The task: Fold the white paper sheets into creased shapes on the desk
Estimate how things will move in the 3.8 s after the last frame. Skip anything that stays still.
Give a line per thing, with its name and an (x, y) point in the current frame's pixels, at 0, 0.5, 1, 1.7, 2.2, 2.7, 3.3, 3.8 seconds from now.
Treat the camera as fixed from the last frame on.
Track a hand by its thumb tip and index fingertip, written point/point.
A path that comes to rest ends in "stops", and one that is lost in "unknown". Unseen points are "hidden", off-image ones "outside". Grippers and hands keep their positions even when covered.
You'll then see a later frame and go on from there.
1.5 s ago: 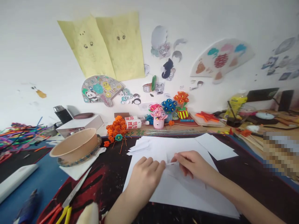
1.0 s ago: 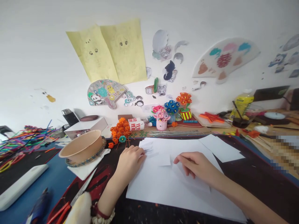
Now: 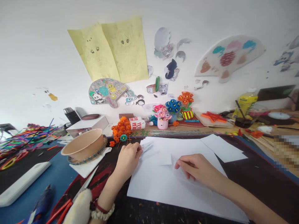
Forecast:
left hand: (140, 150)/(141, 153) (138, 147)/(139, 150) (144, 153)/(146, 149) (145, 155)/(147, 154) (142, 150)/(143, 152) (136, 147)/(136, 148) (141, 147)/(141, 150) (136, 149)/(142, 152)
right hand: (178, 163)/(177, 173) (179, 165)/(178, 176) (180, 167)/(179, 178) (181, 169)/(179, 180) (180, 170)/(180, 181) (180, 172)/(180, 182) stops

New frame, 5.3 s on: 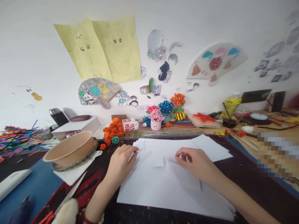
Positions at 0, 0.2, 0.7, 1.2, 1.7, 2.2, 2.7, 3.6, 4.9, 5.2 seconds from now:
creased white paper sheet: (185, 175) (182, 175) (185, 177) (166, 153) (162, 164) (167, 182) (164, 175) (164, 171) (167, 169) (165, 166)
left hand: (136, 152)/(139, 153) (156, 167)/(155, 160) (152, 159)/(154, 160) (156, 159)/(151, 159) (171, 181)/(169, 181) (148, 167)/(160, 160) (148, 156)/(153, 154) (152, 158)/(151, 166) (152, 157)/(147, 168) (151, 156)/(146, 168)
right hand: (177, 158)/(176, 161) (175, 170)/(175, 164) (176, 165)/(181, 167) (176, 154)/(173, 151) (171, 164)/(168, 164) (170, 159)/(175, 176) (164, 175)/(177, 182) (179, 163)/(181, 159) (180, 147)/(172, 148) (181, 146)/(172, 143)

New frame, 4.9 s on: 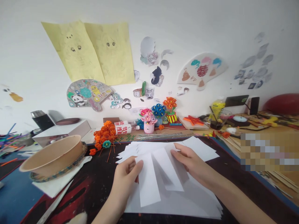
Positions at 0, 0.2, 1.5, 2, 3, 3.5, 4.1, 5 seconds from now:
creased white paper sheet: (159, 173) (157, 170) (161, 172) (154, 170) (165, 176) (166, 182) (155, 166) (161, 178)
left hand: (144, 161)/(139, 173) (143, 160)/(138, 173) (149, 166)/(146, 163) (150, 166)/(143, 163) (152, 165)/(155, 182) (154, 179)/(154, 167) (153, 169)/(149, 178) (153, 181)/(158, 178)
right hand: (171, 150)/(164, 151) (172, 149)/(164, 146) (173, 152)/(171, 143) (158, 173)/(157, 167) (159, 162)/(171, 174) (162, 170)/(168, 180) (161, 161)/(162, 162) (172, 176)/(170, 177)

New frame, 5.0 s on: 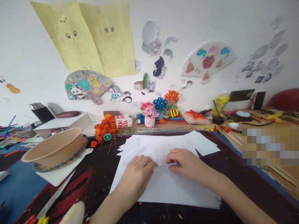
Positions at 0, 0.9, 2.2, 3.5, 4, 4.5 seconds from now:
creased white paper sheet: (161, 170) (159, 159) (149, 148) (150, 151) stops
left hand: (153, 173)/(158, 170) (160, 172)/(148, 143) (144, 146)/(144, 153) (148, 153)/(147, 159) (145, 150)/(145, 158) (145, 150)/(145, 158)
right hand: (172, 168)/(169, 169) (162, 173)/(163, 178) (154, 144)/(158, 155) (158, 148)/(161, 158) stops

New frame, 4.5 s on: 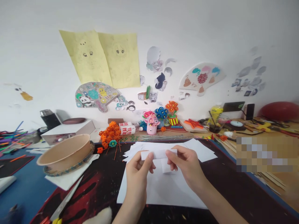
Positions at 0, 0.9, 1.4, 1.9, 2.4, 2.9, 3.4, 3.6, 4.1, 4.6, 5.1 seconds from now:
left hand: (154, 153)/(154, 160) (150, 152)/(153, 168) (150, 152)/(152, 168) (150, 152)/(152, 168) (150, 153)/(152, 168) (150, 154)/(154, 162) (153, 155)/(156, 158) (152, 153)/(156, 158) (154, 152)/(156, 157) (160, 155)/(159, 163) (162, 156)/(159, 167)

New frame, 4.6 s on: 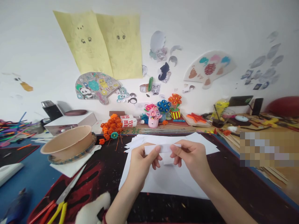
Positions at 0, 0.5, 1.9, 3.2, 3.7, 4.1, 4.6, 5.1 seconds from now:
creased white paper sheet: (164, 149) (163, 150) (165, 148) (160, 147) (158, 148) (174, 132) (163, 142) (159, 154)
left hand: (162, 147)/(160, 154) (164, 148)/(160, 159) (162, 149)/(159, 158) (158, 148)/(153, 157) (163, 150)/(161, 160) (138, 138)/(137, 142) (156, 145)/(155, 153) (152, 144)/(151, 152)
right hand: (170, 145)/(173, 156) (169, 145)/(172, 157) (162, 150)/(163, 154) (164, 148)/(170, 158) (164, 149)/(169, 160) (178, 138)/(179, 145) (169, 144)/(168, 151) (161, 160)/(174, 166)

